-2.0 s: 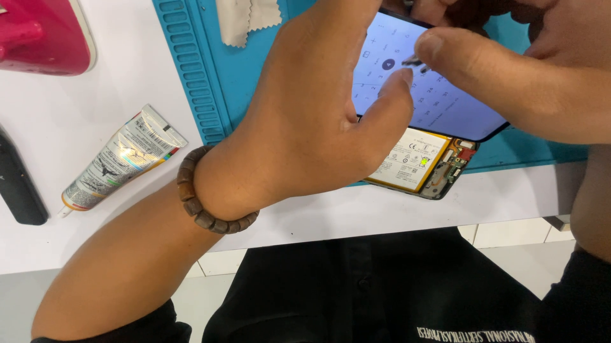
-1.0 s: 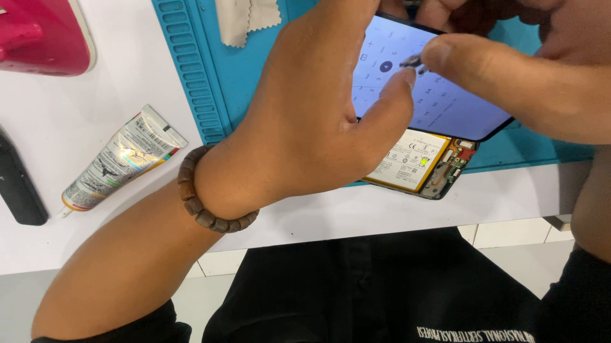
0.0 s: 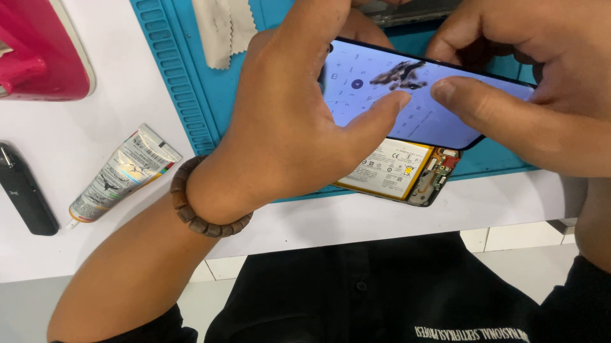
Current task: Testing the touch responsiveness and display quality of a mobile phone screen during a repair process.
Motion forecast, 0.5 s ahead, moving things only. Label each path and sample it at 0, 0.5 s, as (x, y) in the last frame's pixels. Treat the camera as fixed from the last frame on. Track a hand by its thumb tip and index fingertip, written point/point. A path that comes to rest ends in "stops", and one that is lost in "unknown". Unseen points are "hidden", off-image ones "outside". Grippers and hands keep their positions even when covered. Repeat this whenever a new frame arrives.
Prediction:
left hand: (405, 94)/(374, 10) (398, 97)/(373, 38)
right hand: (444, 78)/(444, 67) (430, 83)/(442, 76)

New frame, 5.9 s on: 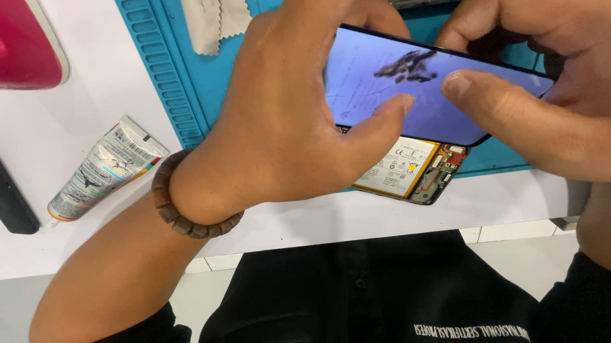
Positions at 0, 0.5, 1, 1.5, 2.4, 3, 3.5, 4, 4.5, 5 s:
left hand: (407, 99)/(391, 29) (387, 103)/(394, 21) (409, 91)/(393, 25) (403, 89)/(394, 36) (405, 69)/(397, 25) (399, 42)/(378, 46) (401, 51)/(380, 50) (378, 52)/(380, 37) (410, 93)/(383, 23) (427, 88)/(388, 24)

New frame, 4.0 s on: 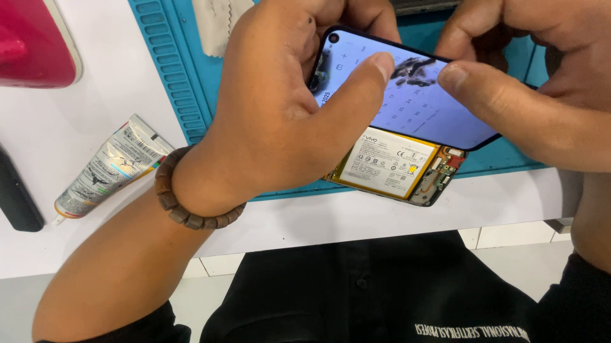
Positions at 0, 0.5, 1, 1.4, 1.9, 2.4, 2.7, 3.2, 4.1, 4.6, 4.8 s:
left hand: (382, 59)/(383, 45) (411, 98)/(386, 33) (426, 93)/(391, 33) (421, 92)/(389, 47) (418, 94)/(389, 52) (426, 95)/(393, 40) (429, 95)/(394, 30) (420, 92)/(396, 41) (418, 91)/(398, 53) stops
right hand: (453, 66)/(458, 62) (461, 68)/(454, 63) (449, 65)/(451, 65) (444, 70)/(452, 63) (444, 70)/(452, 66) (443, 65)/(451, 68) (448, 59)/(451, 65) (445, 68)/(453, 60) (442, 71)/(451, 63) stops

